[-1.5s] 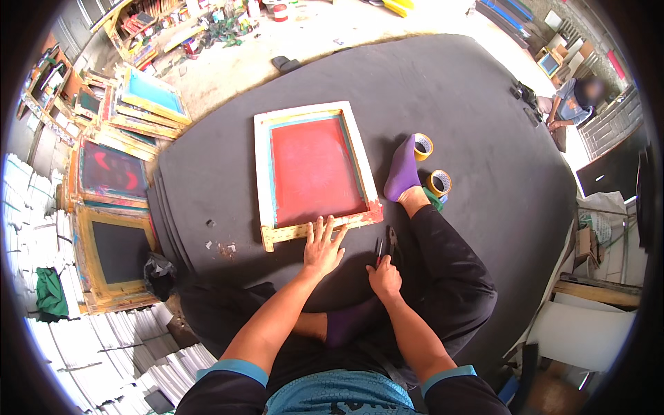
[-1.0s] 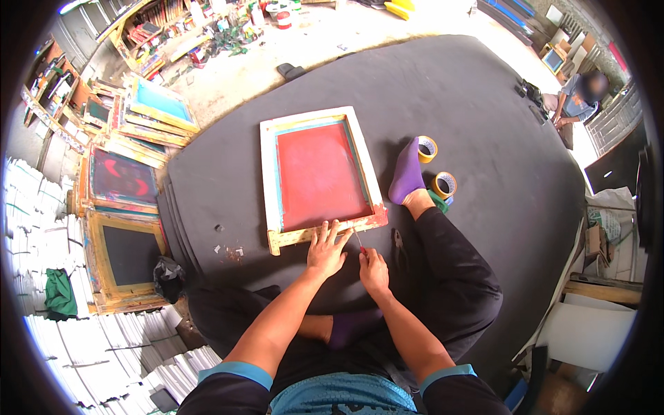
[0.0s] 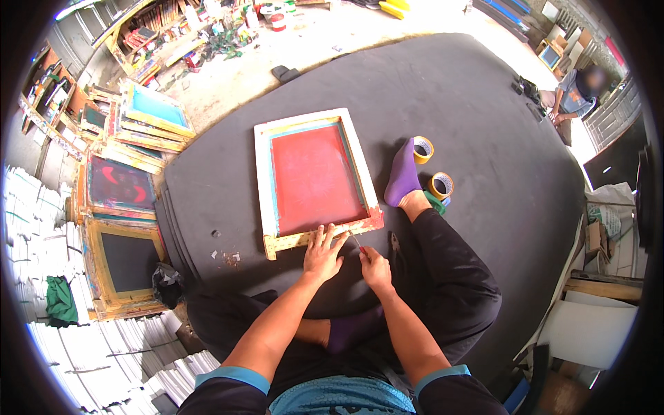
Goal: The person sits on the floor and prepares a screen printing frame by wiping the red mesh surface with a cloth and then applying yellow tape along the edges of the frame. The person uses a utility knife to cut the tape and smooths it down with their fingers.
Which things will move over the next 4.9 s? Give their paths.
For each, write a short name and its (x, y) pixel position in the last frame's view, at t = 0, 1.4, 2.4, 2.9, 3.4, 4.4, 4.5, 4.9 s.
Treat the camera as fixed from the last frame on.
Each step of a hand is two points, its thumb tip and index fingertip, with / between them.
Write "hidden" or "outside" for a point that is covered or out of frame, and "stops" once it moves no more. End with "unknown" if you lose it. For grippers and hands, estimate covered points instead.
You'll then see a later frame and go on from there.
red-handled screwdriver: (361, 248) (399, 251) stops
black pliers: (396, 252) (392, 255) (358, 256) (363, 252) (353, 257) stops
right hand: (362, 252)/(364, 244) (384, 265)/(397, 259) (358, 247)/(355, 254) (362, 239)/(358, 250) (351, 248)/(350, 252) stops

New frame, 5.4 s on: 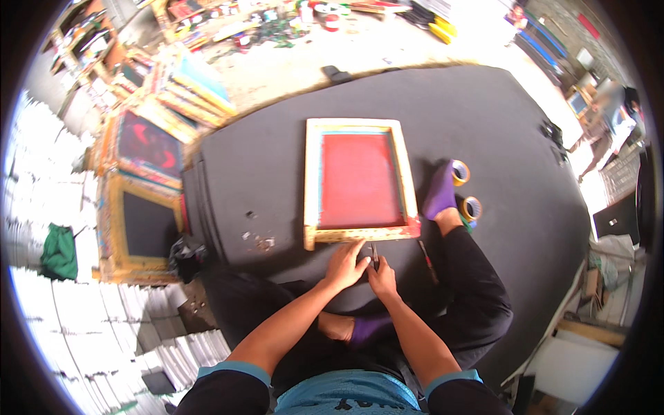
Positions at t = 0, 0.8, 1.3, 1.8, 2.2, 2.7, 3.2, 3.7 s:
black pliers: (375, 258) (353, 268) (338, 274) stops
left hand: (367, 259)/(363, 238) (267, 248)/(261, 245) (260, 241)/(253, 233) (258, 234)/(257, 234) (262, 240)/(256, 230) (260, 246)/(252, 233) (270, 257)/(261, 242) (257, 253)/(249, 241)
right hand: (368, 266)/(374, 261) (311, 273)/(313, 251) (286, 244)/(303, 221) (274, 251)/(284, 228) (264, 269)/(275, 243) (283, 282)/(267, 264) (280, 278)/(271, 255) (265, 253)/(275, 222)

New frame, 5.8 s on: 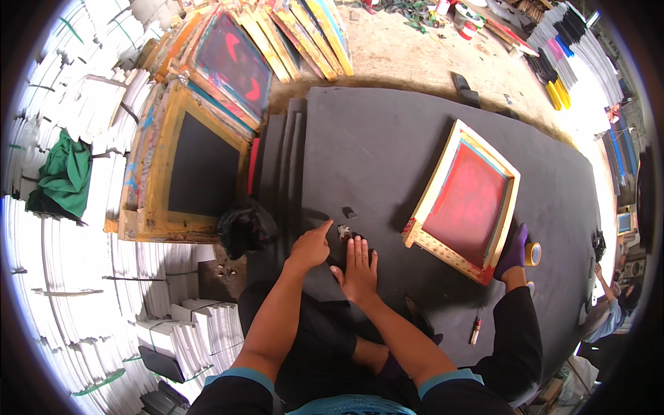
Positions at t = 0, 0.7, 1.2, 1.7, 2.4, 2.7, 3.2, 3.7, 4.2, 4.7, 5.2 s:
small pile of scraps: (344, 231) (344, 231) (343, 232) (345, 232) (352, 240) (354, 243) (277, 241) hidden hidden hidden hidden
left hand: (322, 245)/(330, 222) (323, 241)/(337, 217) (329, 241)/(340, 225) (326, 235)/(336, 216) (315, 223)/(316, 217) (261, 233)/(272, 243) (276, 231)/(280, 237) (277, 227)/(282, 231) (294, 222)/(300, 225) (339, 246)/(335, 225) (335, 241)/(329, 221)
right hand: (333, 266)/(355, 241) (339, 264)/(359, 238) (339, 238)/(349, 220) (340, 240)/(343, 226) (347, 233)/(349, 229) (355, 224)/(354, 223) (268, 212)/(269, 211) (252, 213)/(256, 200) (314, 234)/(323, 212) (336, 257)/(354, 234) (344, 244)/(354, 226)

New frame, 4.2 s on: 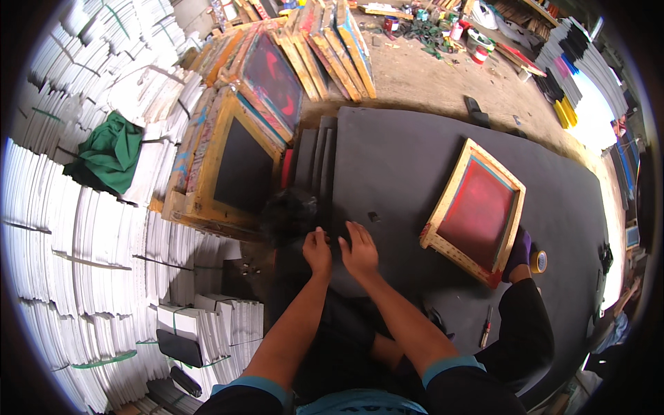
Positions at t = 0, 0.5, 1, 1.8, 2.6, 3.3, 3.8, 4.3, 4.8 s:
left hand: (322, 228)/(326, 232) (361, 253)/(358, 234) (358, 248)/(353, 230) (360, 255)/(367, 238) (353, 253)/(356, 238) (350, 259)/(360, 245) (349, 254)/(358, 241) (350, 251)/(356, 237) (292, 238)/(305, 242)
right hand: (341, 238)/(350, 219) (358, 264)/(375, 243) (366, 251)/(375, 235) (371, 257)/(377, 242) (365, 252)/(372, 239) (365, 251)/(371, 244) (365, 248)/(368, 246) (366, 243)/(372, 242) (322, 231)/(326, 230)

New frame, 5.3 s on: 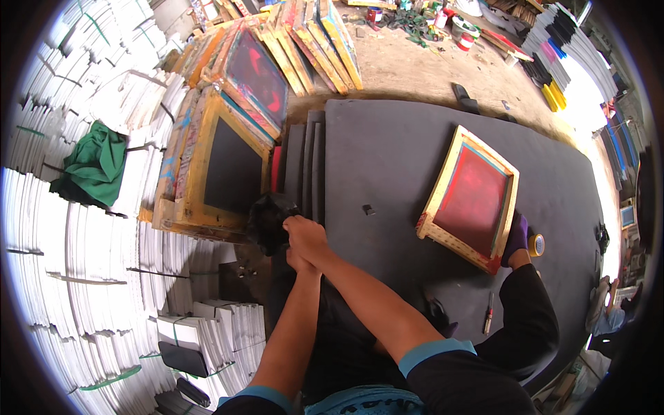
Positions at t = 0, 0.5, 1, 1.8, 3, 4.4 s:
wooden screen printing frame with red mesh: (472, 200) (472, 200) (472, 200) (471, 211) (465, 193) (440, 215)
left hand: (287, 237)/(297, 226) (312, 227)/(322, 231) (344, 232)/(339, 225) (357, 228)/(345, 204) (404, 237)/(394, 216) (343, 239)/(339, 238)
right hand: (289, 231)/(289, 225) (349, 251)/(374, 236) (351, 268)/(354, 244) (421, 257)/(427, 244) (472, 253)/(484, 250) (350, 246)/(348, 240)

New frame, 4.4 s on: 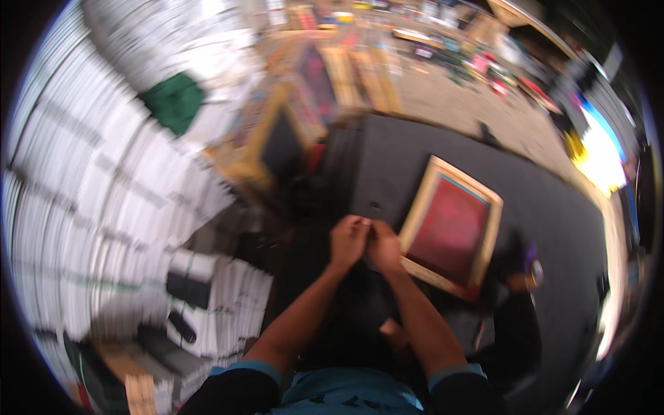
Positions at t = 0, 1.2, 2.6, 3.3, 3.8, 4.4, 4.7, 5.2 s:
wooden screen printing frame with red mesh: (450, 228) (450, 228) (450, 228) (463, 252) (471, 235) stops
green cloth: hidden (510, 304) (489, 322) (479, 260) (481, 223) (482, 223) (457, 219) (455, 208)
left hand: (366, 220)/(362, 220) (441, 293)/(449, 281) (434, 291)/(441, 278) (425, 241)/(421, 217) stops
right hand: (370, 229)/(369, 223) (498, 311)/(503, 311) (480, 319)/(487, 326) (476, 262)/(479, 257) (477, 227)/(479, 226) (481, 226)/(482, 225) (458, 216)/(458, 216) (450, 212)/(451, 211)

